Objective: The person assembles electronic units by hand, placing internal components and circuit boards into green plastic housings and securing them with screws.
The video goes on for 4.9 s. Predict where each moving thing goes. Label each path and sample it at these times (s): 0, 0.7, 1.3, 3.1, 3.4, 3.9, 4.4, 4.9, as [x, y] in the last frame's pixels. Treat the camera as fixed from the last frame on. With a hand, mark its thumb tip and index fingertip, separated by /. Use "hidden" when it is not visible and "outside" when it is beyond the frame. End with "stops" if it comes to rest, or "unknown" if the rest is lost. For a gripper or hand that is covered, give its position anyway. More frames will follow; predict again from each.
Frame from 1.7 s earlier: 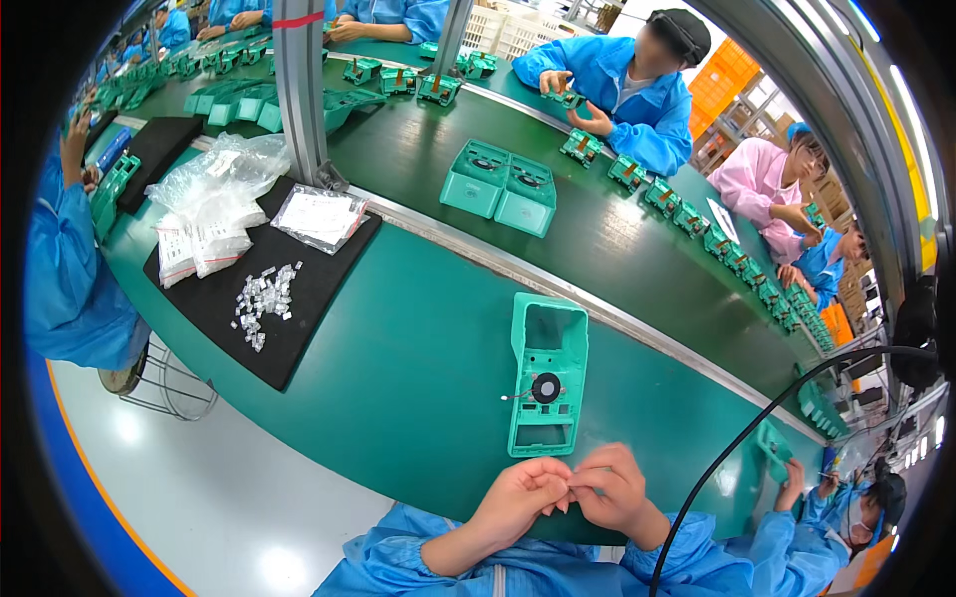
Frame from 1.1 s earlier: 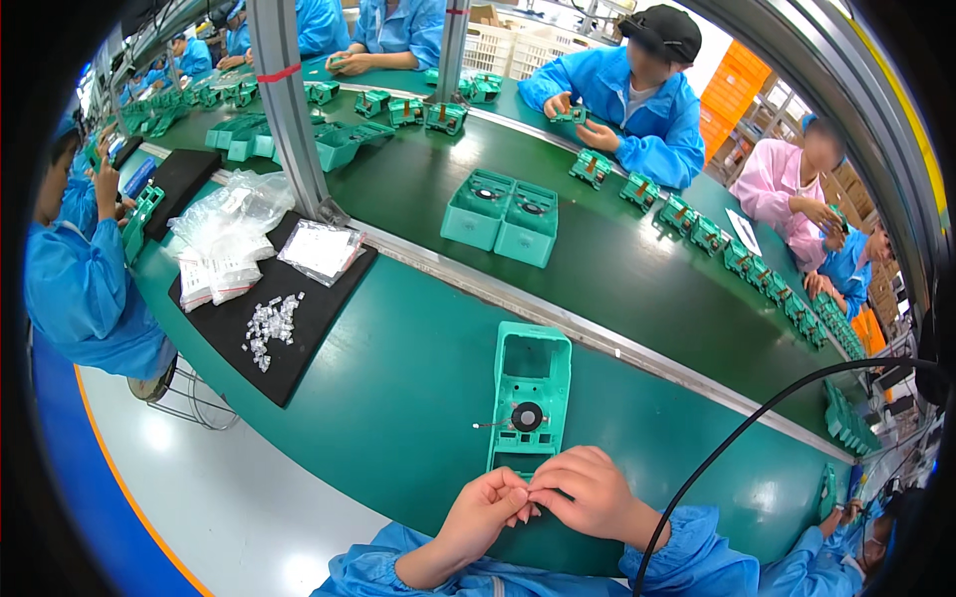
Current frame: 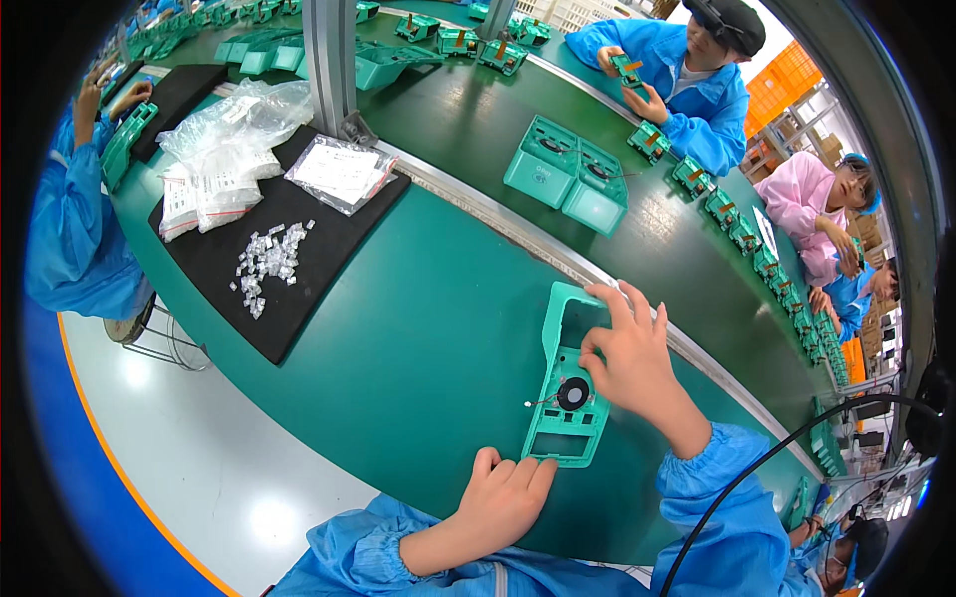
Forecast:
green plastic housing with fan: [597, 188] [597, 188] [597, 188] [595, 367] [617, 376] [614, 378] [614, 378] [597, 369]
green plastic housing with fan: [544, 161] [544, 161] [544, 161] [524, 333] [550, 375] [542, 380] stops
left hand: [529, 481]/[550, 467] [531, 485]/[551, 469] [529, 468]/[539, 457] [417, 409]/[412, 404] [481, 439]/[482, 435] [585, 525]/[593, 527] [583, 508]/[589, 505] [588, 500]/[608, 457]
right hand: [591, 360]/[597, 359] [591, 365]/[600, 363] [589, 351]/[591, 342] [609, 300]/[599, 295] [602, 348]/[585, 340] [598, 529]/[592, 530] [596, 506]/[604, 503] [626, 374]/[637, 371]

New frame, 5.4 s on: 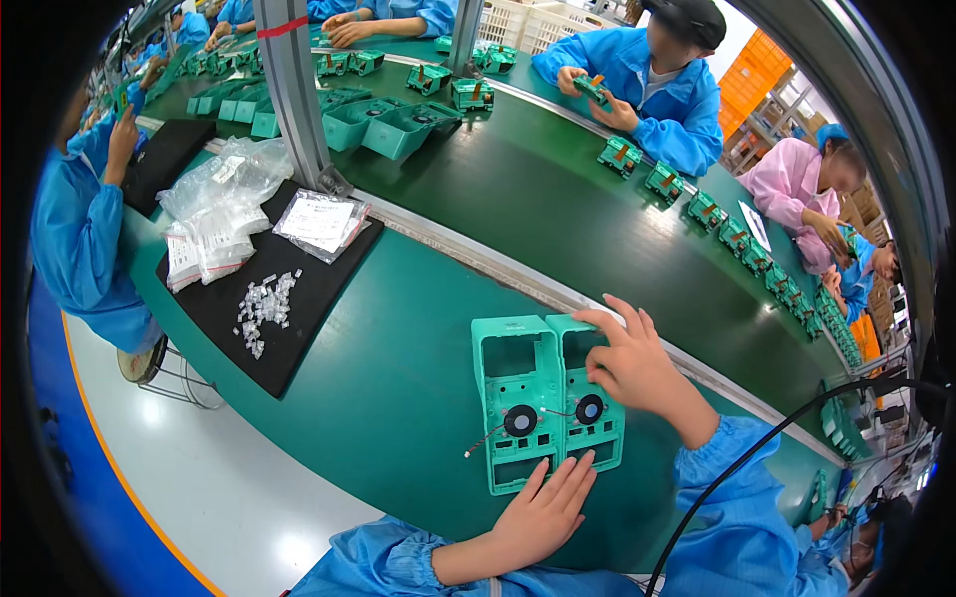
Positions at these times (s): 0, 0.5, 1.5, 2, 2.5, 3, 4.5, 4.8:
green plastic housing with fan: [589, 396] [586, 395] [717, 432] hidden hidden hidden hidden hidden
left hand: [578, 518]/[591, 475] [575, 518]/[588, 476] [484, 483]/[498, 461] [303, 312]/[273, 274] [291, 291]/[289, 290] [290, 274]/[290, 276] [467, 343]/[485, 341] [476, 339]/[491, 335]
right hand: [594, 377]/[603, 375] [591, 375]/[598, 365] [754, 431]/[763, 400] unknown

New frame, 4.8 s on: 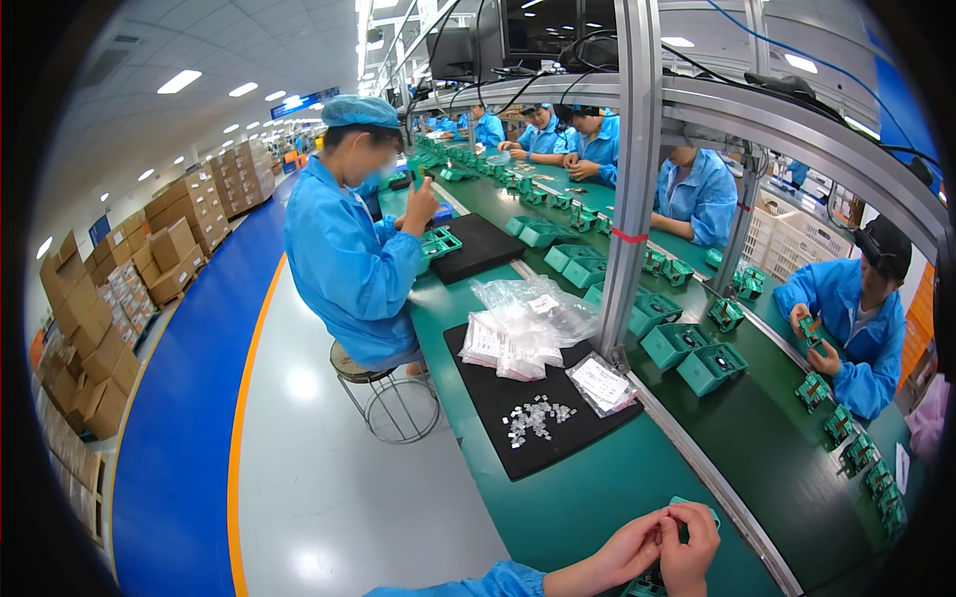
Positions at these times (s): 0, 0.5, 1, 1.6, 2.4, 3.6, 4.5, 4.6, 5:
green plastic housing with fan: [713, 367] [713, 367] [713, 367] [713, 367] [713, 367] [713, 367] [744, 410] [766, 503] [734, 582]
green plastic housing with fan: [675, 345] [675, 345] [675, 345] [675, 345] [675, 345] [675, 345] [729, 474] [717, 534] [697, 570]
left hand: [660, 512]/[672, 513] [667, 555]/[680, 558] outside outside outside [603, 473]/[611, 474] [626, 459]/[633, 466] [629, 462]/[637, 467] [629, 576]/[641, 572]
right hand: [666, 523]/[673, 511] [674, 567]/[685, 554] [678, 595]/[688, 590] [679, 559]/[685, 561] [684, 551]/[693, 552] unknown

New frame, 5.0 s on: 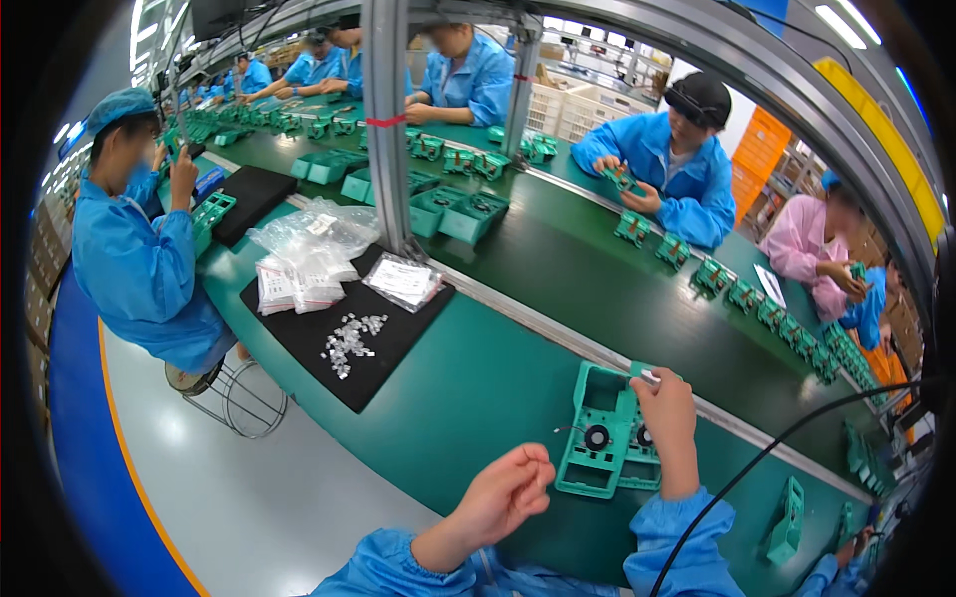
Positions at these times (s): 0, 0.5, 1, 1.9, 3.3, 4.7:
green plastic housing with fan: [645, 428] [646, 425] [646, 425] [642, 426] [673, 448] [787, 513]
left hand: [528, 464]/[538, 456] [579, 514]/[599, 533] [601, 519]/[616, 521] [621, 522]/[640, 490] [598, 506]/[595, 519] [563, 511]/[564, 510]
right hand: [630, 391]/[646, 385] [585, 529]/[588, 519] [604, 522]/[616, 518] [663, 418]/[669, 415] [721, 425]/[713, 387] [567, 517]/[571, 510]

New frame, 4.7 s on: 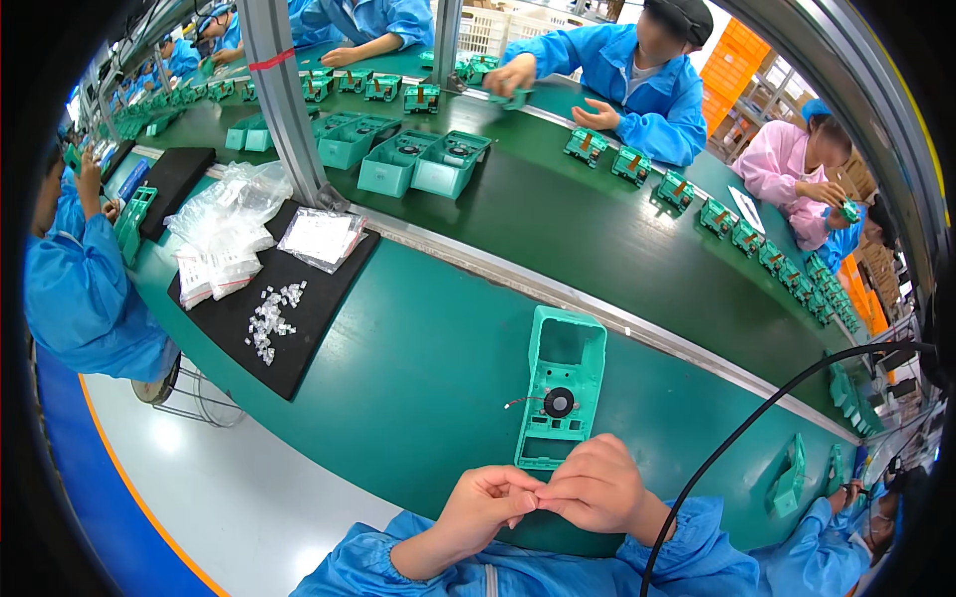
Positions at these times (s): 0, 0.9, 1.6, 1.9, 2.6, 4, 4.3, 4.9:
green plastic housing with fan: [560, 391] [565, 390] [559, 389] [583, 400] [795, 462] hidden hidden hidden
green plastic housing with fan: [450, 163] [450, 163] [450, 163] [450, 163] [450, 163] [573, 422] [581, 411] [581, 411]
left hand: [535, 494]/[537, 491] [549, 493]/[554, 460] [548, 487]/[549, 458] [533, 474]/[541, 447] [429, 426]/[426, 402] [484, 467]/[499, 480] [532, 466]/[543, 468] [528, 473]/[539, 484]
right hand: [540, 500]/[543, 496] [582, 375]/[590, 377] [590, 364]/[581, 349] [656, 389]/[644, 385] [773, 477]/[788, 474] [642, 391]/[630, 386] [564, 494]/[563, 490] [550, 490]/[557, 485]

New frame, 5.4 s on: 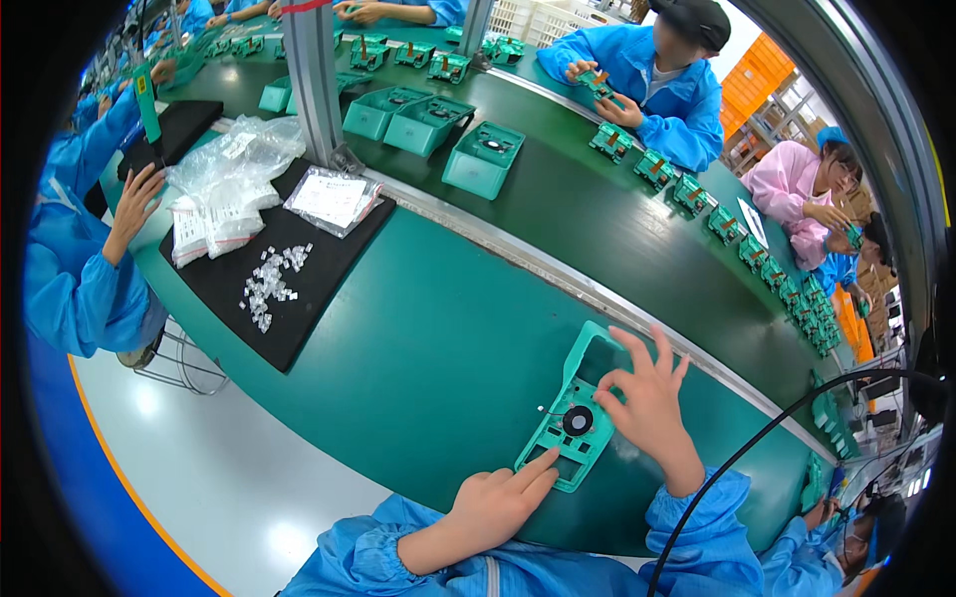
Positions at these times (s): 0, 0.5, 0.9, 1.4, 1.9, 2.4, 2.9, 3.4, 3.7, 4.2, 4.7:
green plastic housing with fan: [580, 409] [587, 407] [588, 404] [587, 403] [590, 406] [588, 409] [607, 408] [750, 451] [774, 478] [768, 506] [768, 506]
left hand: [528, 490]/[550, 472] [539, 498]/[556, 480] [538, 496]/[554, 481] [537, 492]/[551, 478] [538, 491]/[552, 479] [555, 485]/[568, 469] [545, 543]/[558, 535] [484, 515]/[494, 491] [511, 493]/[523, 472] [497, 461]/[539, 449] [500, 432]/[530, 416]
right hand: [606, 399]/[612, 399] [613, 398]/[618, 398] [613, 395]/[620, 381] [608, 396]/[611, 382] [607, 396]/[614, 383] [622, 385]/[628, 373] [688, 378]/[663, 376] [745, 484]/[752, 482] [775, 494]/[781, 493] [556, 492]/[560, 485] [519, 462]/[522, 458]

